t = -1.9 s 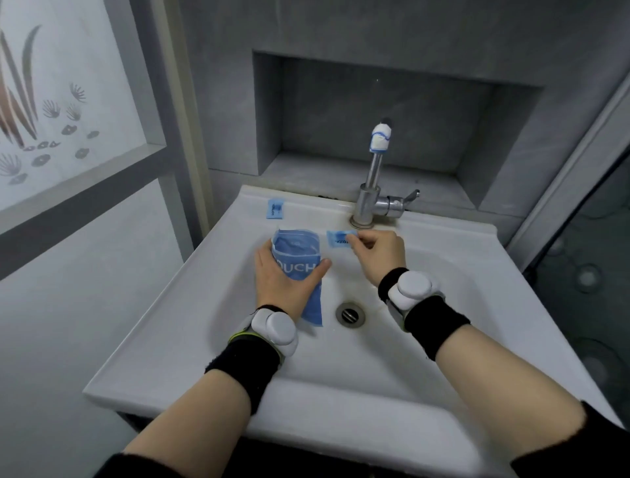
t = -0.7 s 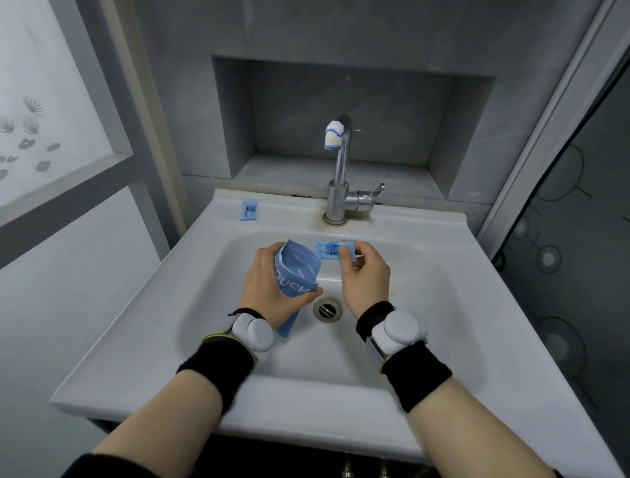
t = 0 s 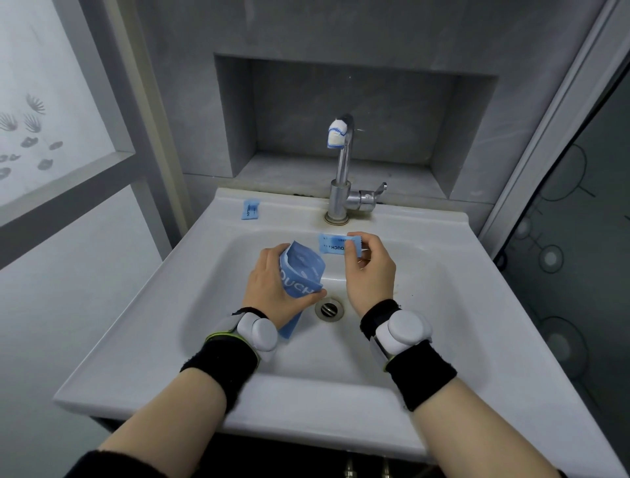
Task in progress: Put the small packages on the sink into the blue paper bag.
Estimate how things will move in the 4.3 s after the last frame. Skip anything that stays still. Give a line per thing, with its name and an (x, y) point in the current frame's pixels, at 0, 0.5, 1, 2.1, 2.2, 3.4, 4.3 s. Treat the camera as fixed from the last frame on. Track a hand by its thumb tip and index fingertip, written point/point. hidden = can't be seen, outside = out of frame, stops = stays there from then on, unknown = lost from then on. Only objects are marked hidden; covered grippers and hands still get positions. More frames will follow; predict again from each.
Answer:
small blue packet: (340, 244) (335, 252) (329, 253) (318, 260) (318, 260) (313, 263) (314, 266)
left hand: (326, 292)/(289, 244) (326, 293)/(291, 245) (326, 293)/(291, 245) (328, 299)/(304, 246) (329, 300)/(305, 247) stops
right hand: (352, 241)/(351, 236) (346, 242)/(343, 239) (340, 245)/(335, 243) (323, 260)/(319, 254) (321, 261)/(317, 255) (319, 264)/(315, 260) (318, 266)/(315, 260)

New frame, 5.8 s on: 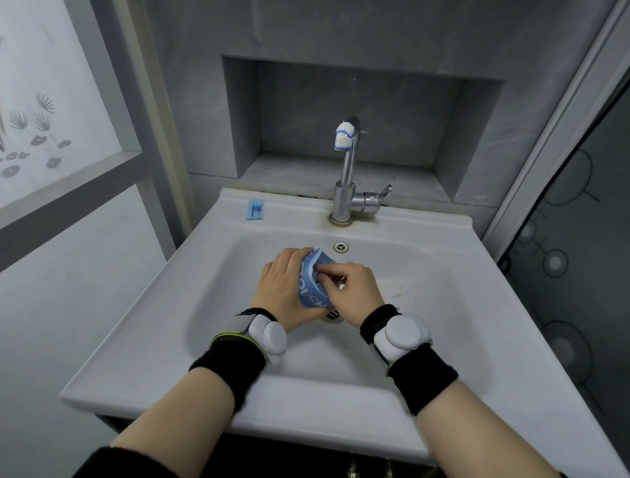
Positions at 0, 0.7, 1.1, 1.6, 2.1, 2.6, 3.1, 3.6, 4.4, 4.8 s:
blue paper bag: (311, 283) (312, 282) (313, 282) (313, 282) (313, 282) (314, 280) (300, 277) (290, 273) (262, 260) (246, 257)
left hand: (333, 303)/(315, 250) (330, 301)/(312, 248) (332, 301)/(312, 249) (330, 302)/(313, 250) (331, 302)/(313, 249) (331, 303)/(309, 249) (325, 285)/(287, 243) (318, 275)/(274, 240) (292, 251)/(239, 234) (275, 243)/(220, 239)
right hand: (322, 276)/(310, 267) (329, 274)/(308, 264) (336, 279)/(309, 269) (330, 285)/(304, 277) (336, 278)/(311, 270) (348, 263)/(326, 254) (352, 260)/(332, 248) (349, 268)/(334, 260) (306, 229)/(297, 225) (268, 234)/(267, 211)

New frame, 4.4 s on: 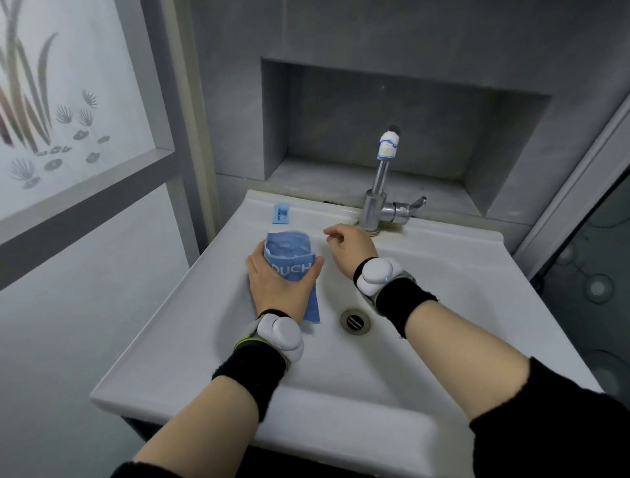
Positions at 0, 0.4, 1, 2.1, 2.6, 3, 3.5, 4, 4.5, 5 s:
blue paper bag: (292, 266) (276, 262) (274, 261) (277, 263) (300, 270) (314, 277) (331, 287) (343, 288) stops
small blue packet: (281, 214) (281, 214) (278, 211) (305, 229) (365, 259) (378, 278) (382, 271) (381, 270) (362, 274) (355, 277)
left hand: (324, 260)/(269, 238) (306, 250)/(250, 242) (304, 247)/(249, 243) (307, 250)/(250, 244) (332, 266)/(281, 240) (344, 281)/(301, 242) (358, 302)/(323, 251) (359, 313)/(339, 257) stops
right hand: (335, 237)/(325, 232) (295, 240)/(294, 216) (282, 238)/(279, 214) (308, 229)/(302, 225) (365, 259)/(359, 249) (376, 278)/(381, 269) (385, 271)/(384, 261) (384, 269)/(381, 262) (365, 273)/(369, 262) (357, 280)/(358, 277)

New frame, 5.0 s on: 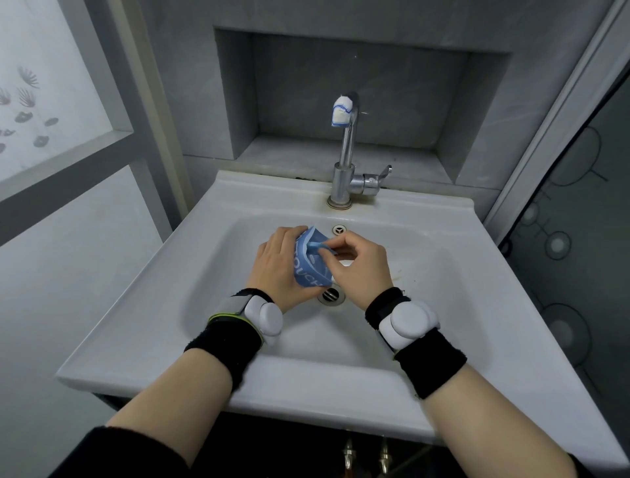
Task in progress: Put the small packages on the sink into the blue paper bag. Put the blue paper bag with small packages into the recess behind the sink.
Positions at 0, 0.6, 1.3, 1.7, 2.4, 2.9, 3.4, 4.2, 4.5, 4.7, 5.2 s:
blue paper bag: (310, 261) (313, 263) (313, 264) (312, 264) (285, 252) (289, 254) (296, 261) (308, 278) (305, 282) (307, 281) (335, 295)
left hand: (329, 283)/(309, 230) (332, 286)/(313, 230) (334, 287)/(316, 231) (335, 287)/(319, 232) (314, 251)/(272, 222) (315, 253)/(274, 225) (318, 276)/(278, 227) (304, 242)/(301, 247) (303, 241)/(297, 252) (303, 242)/(300, 248) (318, 270)/(312, 271)
right hand: (322, 251)/(322, 248) (322, 250)/(322, 242) (317, 261)/(313, 252) (314, 265)/(309, 259) (339, 237)/(331, 227) (319, 246)/(310, 238) (304, 264)/(307, 247) (332, 239)/(325, 237) (331, 239)/(324, 237) (332, 238)/(329, 240) (335, 241)/(334, 243)

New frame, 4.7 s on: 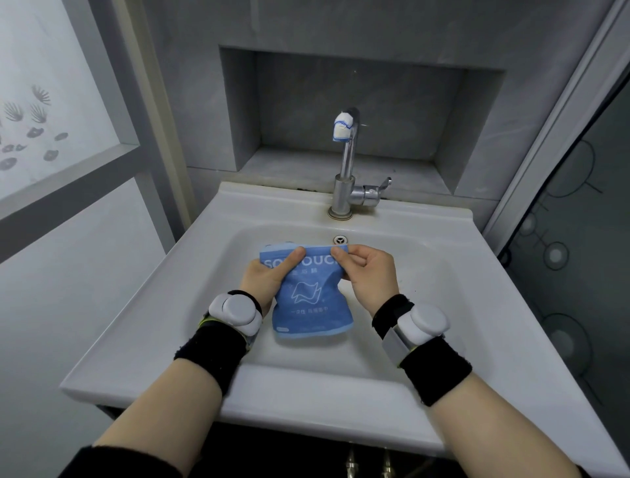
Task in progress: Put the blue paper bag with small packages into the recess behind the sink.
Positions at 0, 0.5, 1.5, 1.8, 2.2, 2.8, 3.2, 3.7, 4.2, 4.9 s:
blue paper bag: (309, 292) (337, 305) (325, 311) (326, 310) (326, 311) (325, 309) (328, 305) (328, 298) (328, 304) (319, 292)
left hand: (305, 252)/(302, 259) (320, 280)/(314, 282) (319, 269)/(317, 274) (318, 269)/(318, 273) (319, 271)/(318, 275) (317, 269)/(318, 273) (317, 268)/(316, 273) (317, 268)/(316, 266) (320, 272)/(314, 262) (310, 262)/(309, 261)
right hand: (333, 248)/(330, 251) (336, 252)/(336, 254) (324, 261)/(325, 266) (325, 262)/(325, 266) (326, 264)/(324, 268) (322, 262)/(322, 267) (330, 256)/(330, 260) (329, 258)/(329, 265) (321, 270)/(324, 273) (323, 260)/(326, 261)

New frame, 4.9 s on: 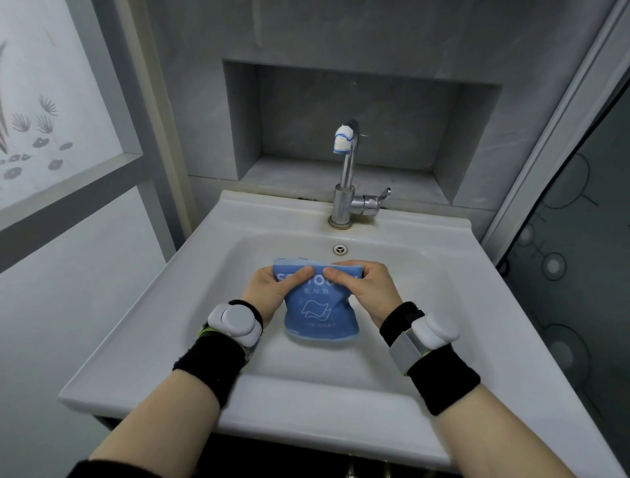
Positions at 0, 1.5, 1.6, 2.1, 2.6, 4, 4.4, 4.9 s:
blue paper bag: (319, 302) (319, 305) (319, 305) (316, 304) (314, 302) (330, 296) (325, 308) (324, 304)
left hand: (310, 271)/(310, 270) (296, 259)/(315, 272) (295, 258)/(314, 271) (317, 278)/(314, 277) (316, 276)/(312, 276) (318, 289)/(313, 289) (322, 279)/(322, 279) (319, 274)/(315, 279)
right hand: (323, 270)/(326, 271) (322, 268)/(326, 270) (323, 267)/(327, 270) (319, 271)/(322, 274) (317, 274)/(320, 275) (339, 261)/(330, 265) (323, 276)/(323, 276) (330, 265)/(328, 269)

